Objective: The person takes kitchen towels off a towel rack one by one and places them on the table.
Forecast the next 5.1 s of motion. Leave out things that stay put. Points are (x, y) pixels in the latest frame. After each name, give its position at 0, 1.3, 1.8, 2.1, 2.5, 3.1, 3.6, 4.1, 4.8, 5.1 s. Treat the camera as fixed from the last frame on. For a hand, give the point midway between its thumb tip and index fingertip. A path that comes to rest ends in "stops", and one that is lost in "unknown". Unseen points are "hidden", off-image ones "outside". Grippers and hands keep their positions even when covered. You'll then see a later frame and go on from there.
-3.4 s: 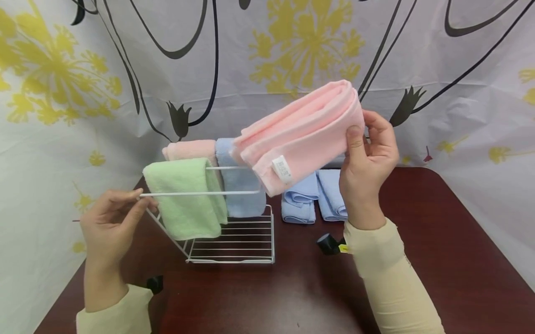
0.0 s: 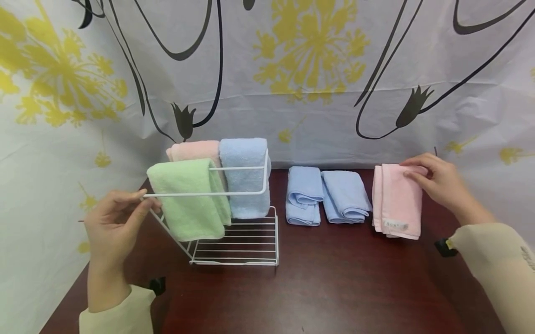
right hand: (409, 169) (391, 172) (389, 175) (388, 176) (391, 174) (393, 170) (372, 174) (343, 172) (295, 166) (275, 162)

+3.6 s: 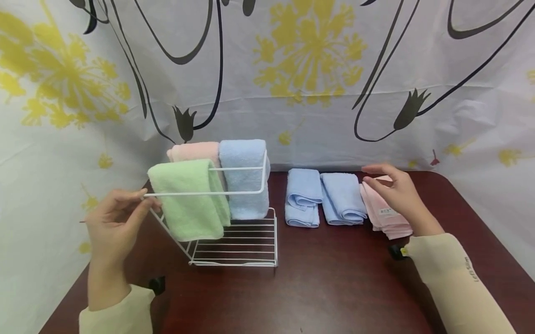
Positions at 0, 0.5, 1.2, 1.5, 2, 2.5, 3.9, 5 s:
right hand: (370, 175) (341, 173) (293, 166) (273, 162) (229, 158) (205, 161) (195, 173) (204, 163)

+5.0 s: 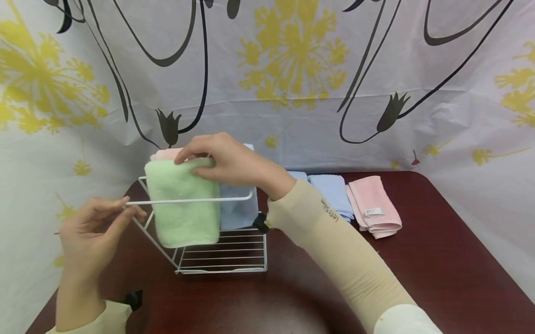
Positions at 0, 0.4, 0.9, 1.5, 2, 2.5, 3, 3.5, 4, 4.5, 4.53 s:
light green towel: (184, 202) (193, 199) (206, 193) (215, 186) (224, 169) (237, 153) (255, 138) (272, 130) (289, 126) (311, 143) (314, 146)
right hand: (189, 168) (204, 162) (222, 156) (239, 151) (258, 136) (277, 127) (302, 118) (324, 113) (341, 110) (352, 119) (352, 121)

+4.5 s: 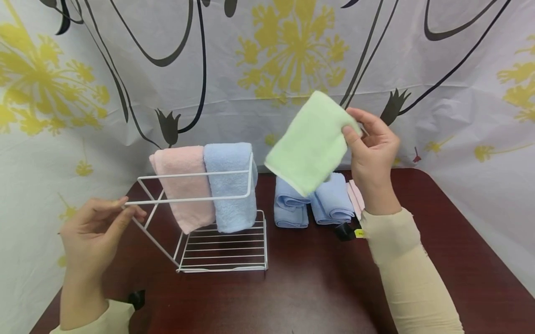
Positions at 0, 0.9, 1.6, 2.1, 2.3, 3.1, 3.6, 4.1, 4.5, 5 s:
light green towel: (312, 144) (310, 223) (300, 267) (297, 243) (295, 241) stops
right hand: (350, 119) (325, 193) (311, 229) (306, 206) (304, 204) (301, 203) (305, 192) (290, 170) (269, 156) (255, 150)

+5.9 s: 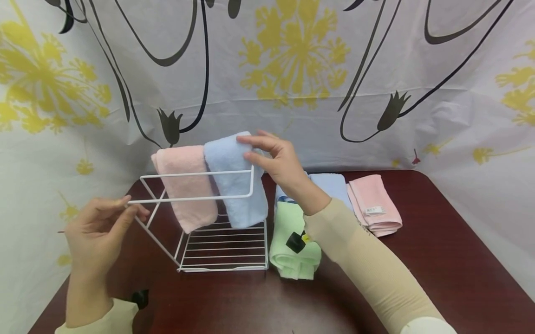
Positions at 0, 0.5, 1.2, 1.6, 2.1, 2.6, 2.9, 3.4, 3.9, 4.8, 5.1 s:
light blue towel: (237, 180) (238, 177) (237, 166) (234, 158) (235, 140) (247, 125) (254, 117) (270, 105) (287, 119) (322, 152) (336, 165)
right hand: (248, 146) (246, 143) (247, 130) (250, 119) (267, 102) (289, 96) (298, 91) (311, 88) (319, 99) (346, 132) (356, 143)

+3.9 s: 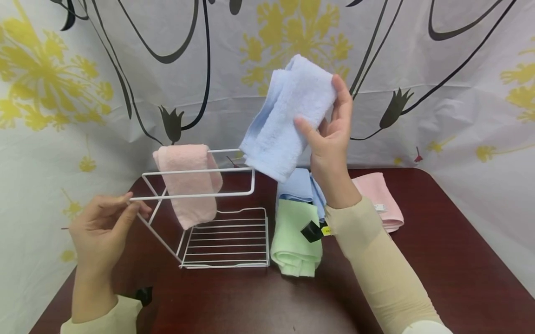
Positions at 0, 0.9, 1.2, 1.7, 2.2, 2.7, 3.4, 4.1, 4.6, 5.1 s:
light blue towel: (289, 117) (324, 151) (338, 163) (348, 191) (348, 215) (347, 231) (344, 243) stops
right hand: (321, 97) (349, 130) (359, 141) (366, 168) (361, 193) (356, 208) (352, 221) (350, 222) (353, 221) (360, 216)

